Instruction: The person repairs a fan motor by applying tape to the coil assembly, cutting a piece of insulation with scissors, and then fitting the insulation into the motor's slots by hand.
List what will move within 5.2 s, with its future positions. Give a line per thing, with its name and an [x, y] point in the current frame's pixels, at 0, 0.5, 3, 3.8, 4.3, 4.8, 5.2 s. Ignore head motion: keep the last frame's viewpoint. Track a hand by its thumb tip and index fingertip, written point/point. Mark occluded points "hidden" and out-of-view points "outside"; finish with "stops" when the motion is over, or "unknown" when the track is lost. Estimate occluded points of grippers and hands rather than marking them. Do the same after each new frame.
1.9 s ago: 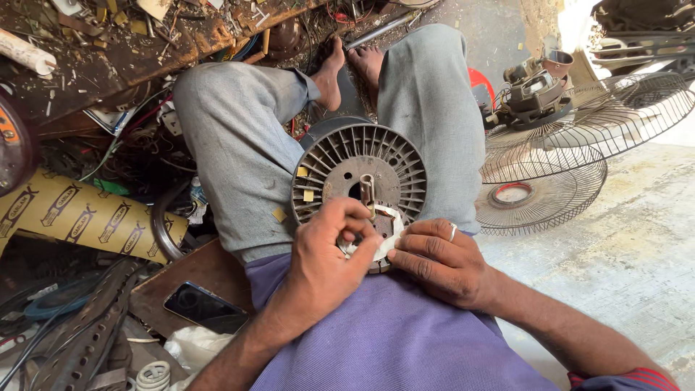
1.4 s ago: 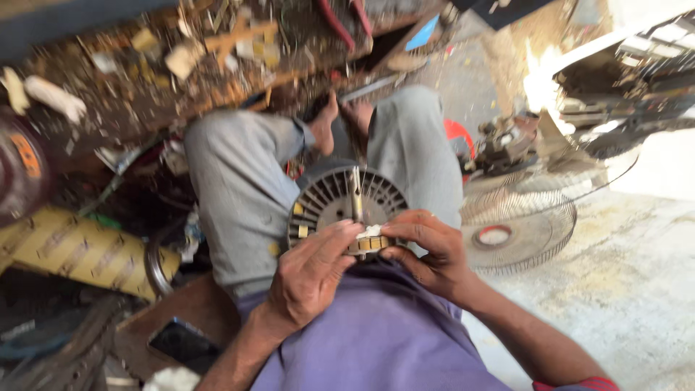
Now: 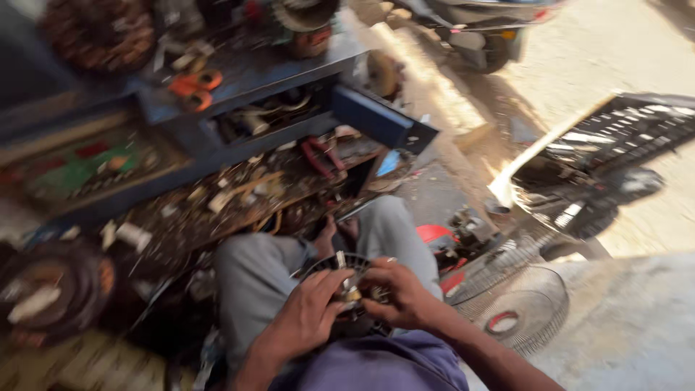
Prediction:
fan motor stator with shaft and white tape: [353, 293] [346, 301] [339, 278] stops
large rolled yellow insulation sheet: [76, 364] [76, 364] outside outside outside [121, 233] [45, 299]
orange-handled scissors: [187, 87] [187, 87] [191, 70] [245, 126] [271, 244] [257, 281] [245, 311]
left hand: [335, 305]/[345, 273] [323, 311]/[305, 274] outside outside outside outside/[1, 347] [18, 373]/outside
right hand: [366, 303]/[365, 289] [377, 293]/[368, 276] [200, 93]/[172, 72] [262, 145]/[224, 116] [285, 250]/[245, 235] [336, 208]/[313, 184] [355, 200]/[324, 172]

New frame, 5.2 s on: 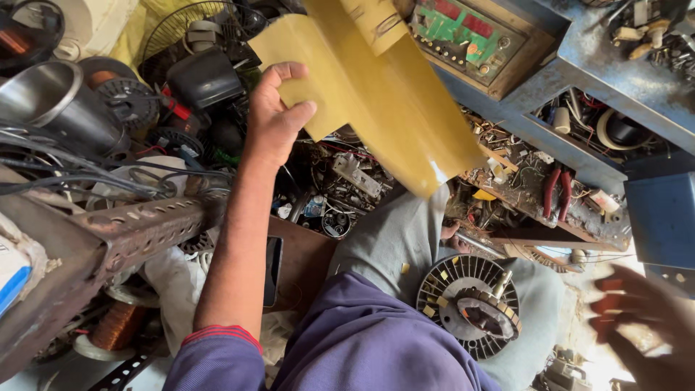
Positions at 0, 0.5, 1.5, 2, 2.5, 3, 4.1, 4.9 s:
large rolled yellow insulation sheet: [380, 92] [375, 120] [359, 134] [363, 126] [379, 124] [387, 110] [414, 120] [394, 107]
orange-handled scissors: [441, 267] [406, 275] [328, 193] [327, 190] [336, 178] [338, 180] [349, 171] [329, 154]
rectangular yellow insulation piece: hidden hidden hidden hidden hidden [308, 160] [330, 180] [306, 179]
left hand: [314, 107]/[306, 77] [292, 124]/[238, 76] [290, 147]/[262, 99] [288, 145]/[263, 101] [302, 160]/[276, 114] [310, 162]/[284, 124] [330, 165]/[318, 143] [308, 168]/[296, 146]
right hand: [595, 321]/[608, 273] [413, 294]/[394, 240] [339, 200]/[320, 186] [333, 207]/[320, 185] [342, 195]/[329, 175] [344, 201]/[330, 179] [359, 190]/[342, 170] [337, 173]/[320, 147]

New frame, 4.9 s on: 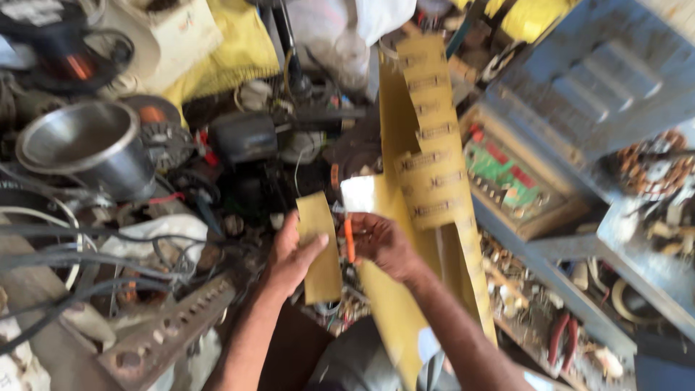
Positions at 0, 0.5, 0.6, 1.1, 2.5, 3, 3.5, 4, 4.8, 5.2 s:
large rolled yellow insulation sheet: [424, 206] [412, 209] [408, 198] [392, 192] [330, 189] stops
orange-handled scissors: [349, 231] [431, 262] [410, 290] [449, 341] hidden hidden outside outside outside outside
rectangular yellow insulation piece: [319, 248] [358, 282] [374, 281] [321, 278] [374, 315] [417, 304] outside [458, 373] outside outside
left hand: [325, 239]/[319, 213] [382, 279]/[374, 265] [395, 287]/[388, 273] [322, 232]/[329, 229] [375, 303]/[384, 290] [417, 320]/[432, 303] outside/[503, 376] [403, 337]/[404, 325] [412, 357]/[415, 347] [412, 357]/[414, 349]
right hand: [351, 252]/[343, 221] [433, 276]/[422, 244] [417, 294]/[404, 262] [451, 367]/[442, 307] [606, 300]/[600, 314] [582, 297]/[583, 291] outside outside outside/[380, 389] outside/[377, 389]

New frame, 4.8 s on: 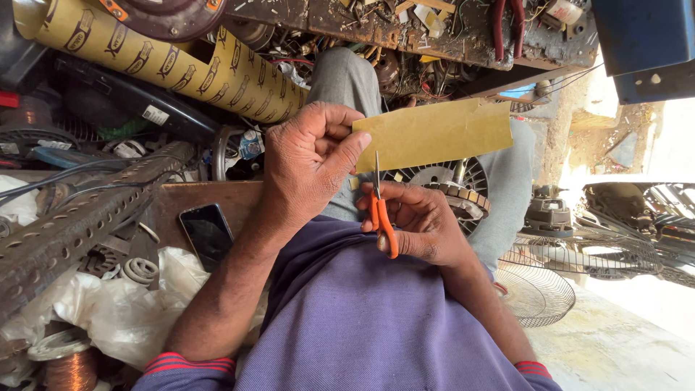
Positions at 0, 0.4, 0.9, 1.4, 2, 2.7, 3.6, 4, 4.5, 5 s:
orange-handled scissors: [380, 209] [379, 208] [386, 205] [382, 216] [394, 211] [389, 206] [391, 206] [391, 208] [382, 227] [388, 196]
rectangular yellow insulation piece: [432, 135] [430, 132] [445, 169] [448, 180] [427, 139] [421, 138] [435, 165] [438, 175] [400, 118] [401, 129]
left hand: [363, 134]/[360, 124] [364, 134]/[360, 126] [374, 159]/[376, 150] [402, 178]/[398, 160] [370, 121]/[379, 116] [373, 143]/[372, 134] [386, 165]/[386, 153] [396, 173]/[395, 151] [361, 119]/[359, 107] [362, 136]/[368, 117]
right hand: [383, 244]/[369, 188] [380, 239]/[369, 191] [379, 234]/[375, 194] [381, 239]/[373, 211] [390, 243]/[383, 195] [388, 238]/[377, 188] [388, 232]/[384, 189] [387, 234]/[382, 201] [384, 250]/[370, 203] [387, 225]/[375, 178]

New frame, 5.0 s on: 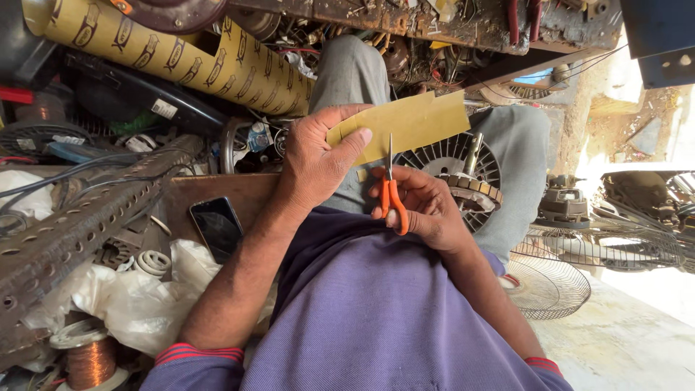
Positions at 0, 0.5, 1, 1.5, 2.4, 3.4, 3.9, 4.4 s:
orange-handled scissors: [391, 190] [389, 196] [387, 200] [387, 200] [384, 210] [382, 219] [391, 209] [477, 52]
rectangular yellow insulation piece: [404, 123] [404, 128] [405, 136] [404, 136] [416, 175] [415, 182] [405, 143] [388, 82]
narrow yellow insulation strip: hidden hidden hidden hidden hidden [368, 189] [344, 182] [340, 101]
left hand: [365, 129]/[371, 111] [360, 134]/[370, 111] [368, 137]/[365, 120] [367, 139]/[362, 124] [369, 173]/[368, 159] [370, 175]/[370, 166] [358, 169]/[359, 165] [350, 81]/[353, 79]
right hand: [389, 219]/[379, 172] [390, 226]/[376, 176] [388, 230]/[371, 181] [388, 234]/[371, 182] [379, 236]/[375, 200] [377, 241]/[370, 209] [391, 236]/[384, 204] [478, 70]/[482, 34]

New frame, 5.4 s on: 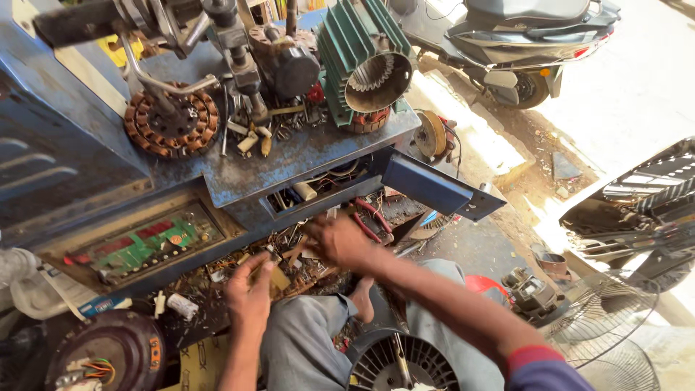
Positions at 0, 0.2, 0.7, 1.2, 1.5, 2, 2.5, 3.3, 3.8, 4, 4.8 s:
fan motor stator with shaft and white tape: [415, 387] [415, 387] [415, 387] [415, 387] [415, 387] [383, 361] [388, 357] [383, 348] [387, 343] stops
rectangular yellow insulation piece: [318, 228] [324, 214] [324, 214] [324, 214] [324, 214] hidden hidden hidden hidden hidden hidden
narrow yellow insulation strip: [276, 277] [290, 266] [301, 275] [315, 286] [326, 307] [347, 343] [369, 381] [375, 390] [401, 365] [403, 362] [403, 353]
left hand: [271, 264]/[271, 258] [280, 259]/[280, 251] [257, 275]/[261, 271] [313, 297]/[307, 281] [295, 323]/[299, 315] outside [357, 389]/[358, 367] outside/[358, 380] [393, 369]/[383, 359] [411, 371]/[388, 350] [401, 364]/[392, 344]
right hand: [306, 248]/[310, 230] [294, 274]/[295, 267] [319, 260]/[317, 260] [327, 288]/[318, 290] [398, 303]/[380, 295] [424, 374]/[417, 369] [421, 372]/[416, 353] [414, 373]/[410, 341] [422, 376]/[418, 363] [419, 368]/[418, 354] [412, 362]/[419, 337]

